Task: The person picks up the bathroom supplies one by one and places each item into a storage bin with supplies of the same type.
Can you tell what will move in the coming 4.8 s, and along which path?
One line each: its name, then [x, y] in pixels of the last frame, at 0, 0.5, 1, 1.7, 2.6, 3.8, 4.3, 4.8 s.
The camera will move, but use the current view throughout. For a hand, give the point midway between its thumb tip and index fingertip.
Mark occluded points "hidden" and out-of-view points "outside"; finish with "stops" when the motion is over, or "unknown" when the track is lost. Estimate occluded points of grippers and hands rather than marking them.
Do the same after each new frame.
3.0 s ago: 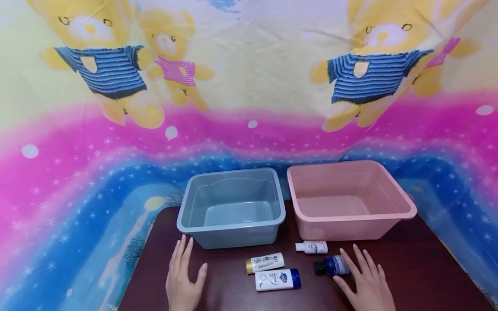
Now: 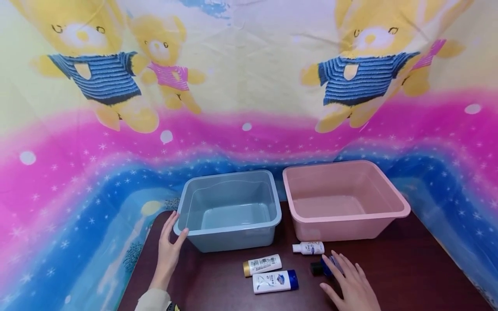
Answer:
right hand: [325, 272] [314, 277] [302, 284] [287, 283] [272, 286] stops

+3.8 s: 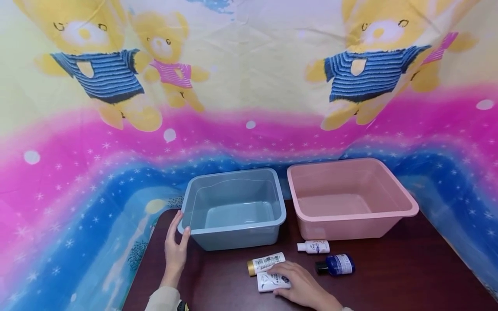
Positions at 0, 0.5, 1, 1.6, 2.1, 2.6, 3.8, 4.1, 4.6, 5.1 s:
white bottle with blue cap: [279, 281] [279, 281] [279, 280] [279, 280] [278, 281] [278, 280] [273, 273] [270, 273] [267, 270] [263, 270]
right hand: [273, 284] [274, 286] [275, 284] [275, 284] [275, 285] [273, 284] [269, 278] [266, 276] [261, 274] [258, 273]

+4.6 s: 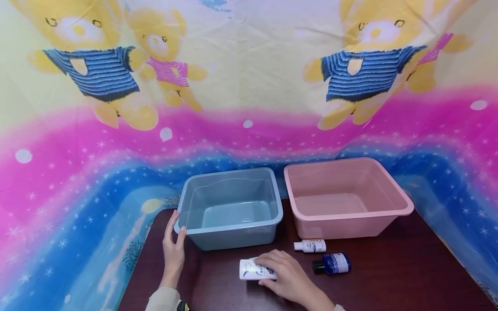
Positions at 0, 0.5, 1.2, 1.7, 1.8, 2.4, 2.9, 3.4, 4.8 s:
white bottle with blue cap: [264, 270] [260, 269] [257, 265] [254, 260] [254, 257] [253, 250] [250, 245] [248, 239] [249, 224]
right hand: [258, 274] [255, 273] [251, 268] [249, 263] [249, 262] [248, 253] [246, 249] [243, 243] [244, 227]

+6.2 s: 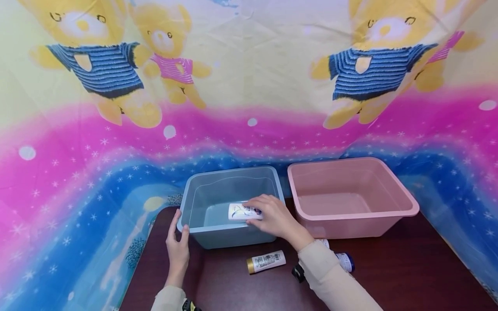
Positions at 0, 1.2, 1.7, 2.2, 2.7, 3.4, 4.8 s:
white bottle with blue cap: [251, 211] [248, 204] [247, 201] [247, 201] [247, 202] [247, 221] [247, 221]
right hand: [247, 215] [244, 206] [243, 203] [245, 203] [245, 204] [245, 198] [252, 200]

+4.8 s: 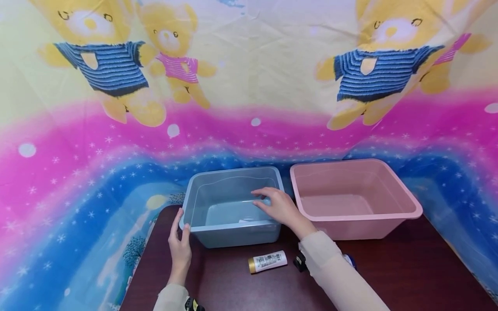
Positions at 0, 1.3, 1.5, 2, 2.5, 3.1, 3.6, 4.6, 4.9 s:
right hand: [254, 200] [266, 219] [268, 223] [263, 233] [265, 244] [266, 253] [267, 259] stops

